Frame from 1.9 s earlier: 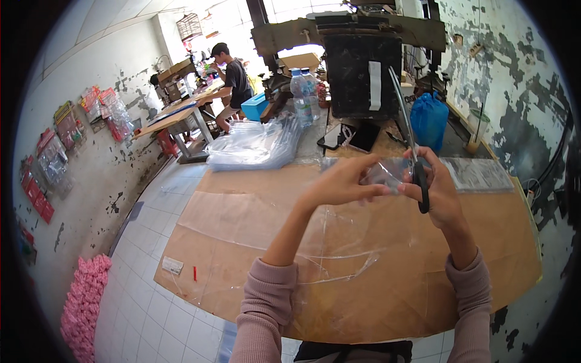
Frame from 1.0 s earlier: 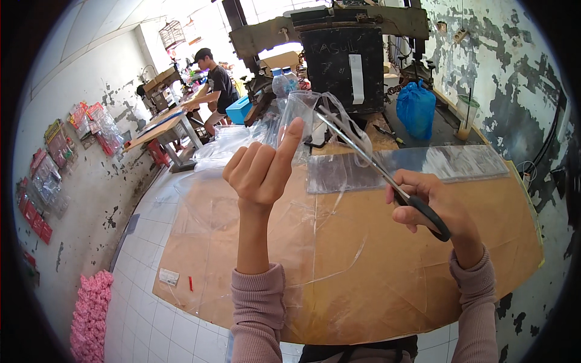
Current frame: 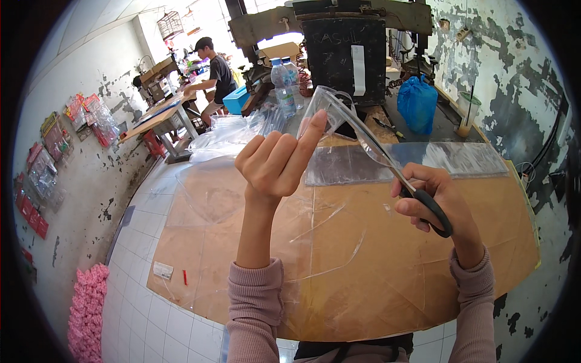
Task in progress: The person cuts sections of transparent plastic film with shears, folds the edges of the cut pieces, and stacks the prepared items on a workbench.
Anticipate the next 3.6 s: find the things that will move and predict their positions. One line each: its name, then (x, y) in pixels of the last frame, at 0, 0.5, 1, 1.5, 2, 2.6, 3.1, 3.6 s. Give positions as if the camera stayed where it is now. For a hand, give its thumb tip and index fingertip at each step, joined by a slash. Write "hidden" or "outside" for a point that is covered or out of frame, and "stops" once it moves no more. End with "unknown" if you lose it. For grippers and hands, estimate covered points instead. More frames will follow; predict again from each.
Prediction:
black-handled shears: (396, 172) (395, 172) (394, 172) (394, 170) (465, 255) (501, 234) stops
long clear plastic film: (290, 191) (290, 193) (291, 194) (289, 193) (246, 184) (287, 209) (306, 226) (300, 207)
left hand: (291, 122)/(319, 111) (302, 124)/(317, 106) (298, 121)/(320, 108) (292, 121)/(313, 105) (205, 111)/(204, 108) (318, 132)/(319, 134) (384, 164)/(372, 182) (343, 135)/(335, 156)

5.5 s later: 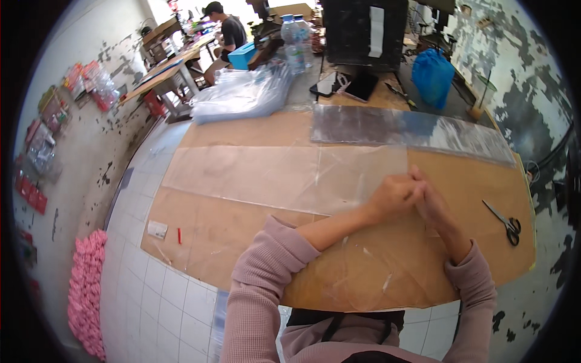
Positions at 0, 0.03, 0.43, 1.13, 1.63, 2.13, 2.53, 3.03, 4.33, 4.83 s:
long clear plastic film: (286, 177) (283, 179) (272, 178) (235, 176) (267, 128) (294, 159) (294, 190) (306, 188) (295, 202) (291, 202)
left hand: (421, 177)/(414, 184) (420, 184)/(413, 187) (390, 253)/(400, 228) (324, 258)/(332, 226) (216, 194)/(220, 178) (161, 193)/(157, 177) (343, 215)/(352, 194) (335, 201)/(336, 193) (331, 252)/(332, 247) (302, 301)/(295, 296)
right hand: (420, 162)/(414, 163) (415, 164)/(407, 168) (392, 156)/(391, 160) (302, 186)/(304, 174) (386, 90)/(383, 87) (467, 156)/(459, 145) (431, 179)/(430, 182) (454, 217)/(445, 212) (346, 194)/(359, 184) (359, 184)/(375, 179)

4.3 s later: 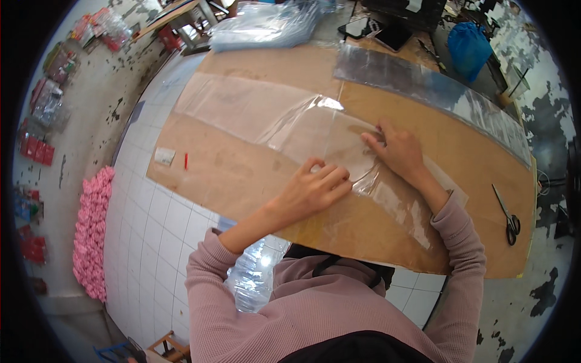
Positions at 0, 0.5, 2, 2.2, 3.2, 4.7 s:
long clear plastic film: (313, 132) (309, 130) (317, 144) (323, 149) (342, 143) (370, 156)
left hand: (340, 189)/(342, 183) (302, 234)/(296, 227) (289, 117)/(291, 95) (305, 122)/(303, 105) (317, 109)/(314, 106) (314, 115)/(307, 121)
right hand: (365, 135)/(380, 129) (380, 129)/(397, 128) (489, 188)/(502, 179) (500, 192)/(514, 181) (521, 190)/(532, 183) (508, 240)/(511, 237)

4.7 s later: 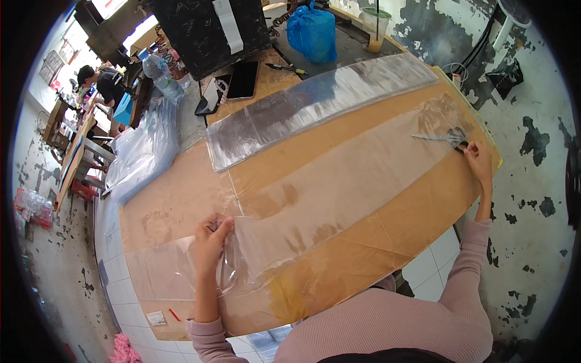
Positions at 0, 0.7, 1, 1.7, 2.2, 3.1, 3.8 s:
black-handled shears: (445, 138) (447, 142) (451, 145) (364, 255) (276, 258) (280, 259) (284, 254)
long clear plastic film: (295, 213) (276, 234) (276, 236) (253, 223) stops
left hand: (229, 216)/(228, 224) (235, 227)/(235, 222) (242, 226)/(242, 221) (223, 225)/(221, 223) (226, 228)/(225, 225) (225, 226)/(226, 230) (220, 227)/(221, 223)
right hand: (467, 152)/(468, 147) (462, 140)/(463, 129) (467, 157)/(468, 148) (396, 236)/(375, 237) (281, 268)/(290, 271) (280, 268)/(289, 271) (281, 263)/(291, 267)

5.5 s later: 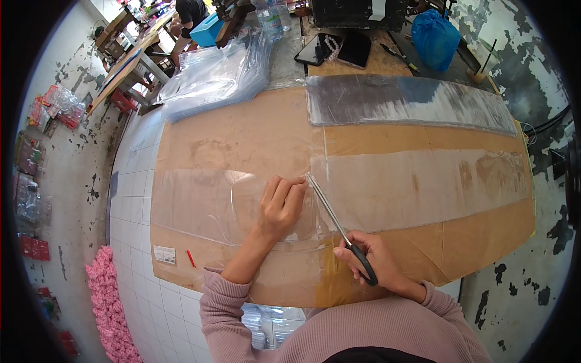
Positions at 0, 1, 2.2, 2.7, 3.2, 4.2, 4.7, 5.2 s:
black-handled shears: (346, 239) (379, 271) stops
long clear plastic film: (327, 195) (226, 204) (219, 223) (251, 221) (243, 188) (234, 164) (277, 184) (262, 175)
clear plastic film section: hidden (439, 188) (419, 145) (451, 170) (430, 165) (422, 102) (441, 104) (441, 104)
left hand: (301, 185)/(302, 184) (299, 167)/(296, 163) (281, 196)/(278, 203) (315, 161)/(307, 139) (289, 108)/(285, 109) (306, 92)/(303, 95) (378, 124)/(371, 142) (370, 120)/(360, 131)
right hand: (337, 248)/(342, 253) (374, 214)/(373, 189) (420, 87)/(423, 105) (396, 109)/(400, 112) (466, 177)/(469, 153) (486, 97)/(487, 97) (383, 137)/(379, 134) (391, 270)/(387, 269)

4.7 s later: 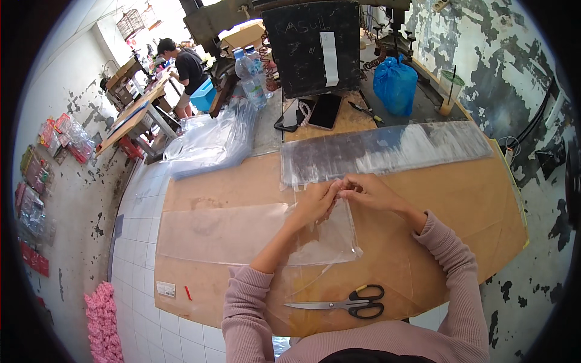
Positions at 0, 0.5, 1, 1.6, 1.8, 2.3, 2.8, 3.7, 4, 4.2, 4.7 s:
long clear plastic film: (254, 234) (245, 228) (257, 232) (257, 242) (296, 223) (285, 225) (276, 236) (279, 221) (281, 221) (282, 220) (288, 224)
left hand: (339, 180)/(337, 196) (336, 176)/(331, 186) (345, 190)/(343, 187) (353, 298)/(353, 292) (241, 288)/(247, 283) (320, 257)/(325, 240) (339, 227)/(343, 220) (327, 211)/(325, 207) (330, 214)/(327, 215) (331, 217)/(330, 219) (336, 263)/(334, 265)
right hand: (342, 190)/(341, 188) (354, 303)/(351, 302) (339, 215)/(338, 226) (361, 227)/(365, 227) (406, 206)/(408, 211) (403, 198)/(404, 214) (413, 152)/(384, 158) (386, 133)/(382, 153) (384, 134)/(382, 153) (384, 134)/(381, 153) (375, 142)/(377, 159)

